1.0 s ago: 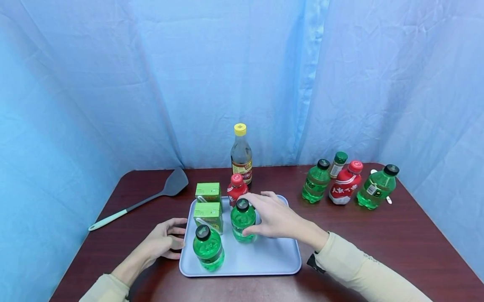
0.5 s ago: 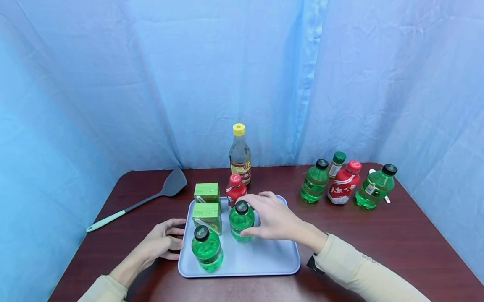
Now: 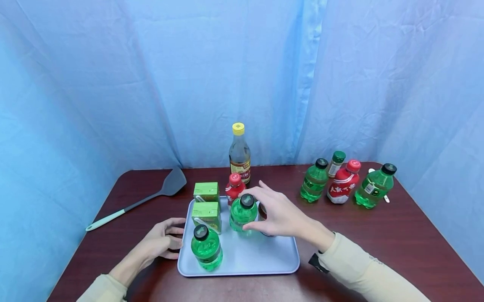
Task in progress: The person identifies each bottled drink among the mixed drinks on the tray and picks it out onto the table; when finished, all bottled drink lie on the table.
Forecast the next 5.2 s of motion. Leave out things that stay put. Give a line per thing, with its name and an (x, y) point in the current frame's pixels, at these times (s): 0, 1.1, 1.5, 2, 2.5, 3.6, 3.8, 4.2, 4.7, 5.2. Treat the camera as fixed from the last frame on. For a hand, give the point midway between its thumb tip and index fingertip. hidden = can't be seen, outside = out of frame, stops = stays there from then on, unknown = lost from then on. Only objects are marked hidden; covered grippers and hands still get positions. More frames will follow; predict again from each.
green soda bottle with black cap: (244, 216) (293, 198) (314, 197) (327, 205) stops
right hand: (245, 210) (303, 193) (324, 193) (334, 199) (333, 202) (332, 204) (332, 204) (331, 202) (333, 185) (317, 168)

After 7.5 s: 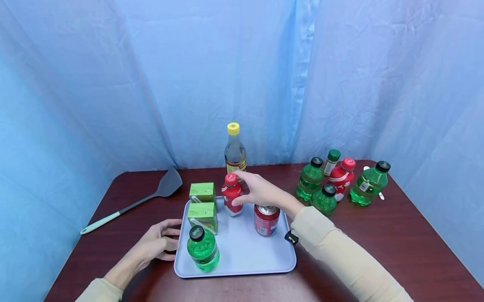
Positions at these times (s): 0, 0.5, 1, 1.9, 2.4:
red drink bottle with red cap: (232, 195) (232, 195) (233, 195) (234, 190) (242, 178)
right hand: (235, 189) (234, 189) (234, 189) (236, 187) (247, 175)

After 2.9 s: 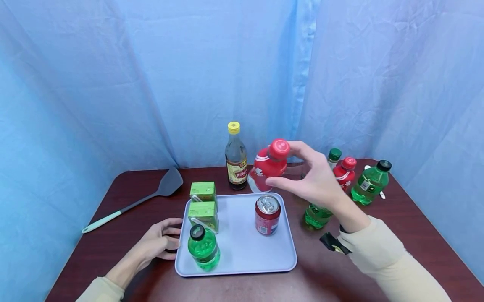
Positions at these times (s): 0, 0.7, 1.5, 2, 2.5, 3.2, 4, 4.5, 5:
red drink bottle with red cap: (268, 168) (344, 179) (380, 190) (367, 198) (359, 201) stops
right hand: (276, 165) (356, 171) (390, 184) (374, 193) (367, 195) (363, 197) (364, 196) (372, 172) (314, 193)

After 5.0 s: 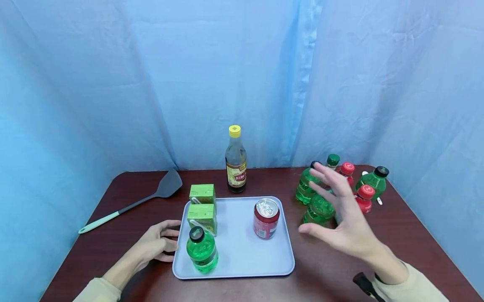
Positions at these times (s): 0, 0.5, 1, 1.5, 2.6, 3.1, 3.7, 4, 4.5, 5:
green soda bottle with black cap: (202, 250) (202, 250) (202, 250) (202, 250) (201, 249) (201, 249) (205, 246) (212, 244) (229, 246) (266, 244)
right hand: (313, 197) (245, 228) (211, 238) (205, 239) (203, 244) (203, 244) (206, 243) (214, 241) (230, 244) (267, 237)

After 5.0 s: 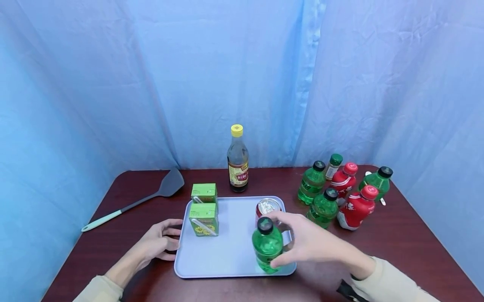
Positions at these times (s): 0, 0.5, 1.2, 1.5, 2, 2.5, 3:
green soda bottle with black cap: (268, 244) (335, 231) (401, 217) (402, 212) (399, 212) (397, 211) (394, 212)
right hand: (268, 237) (335, 228) (401, 210) (404, 205) (400, 201) (404, 199) (398, 200)

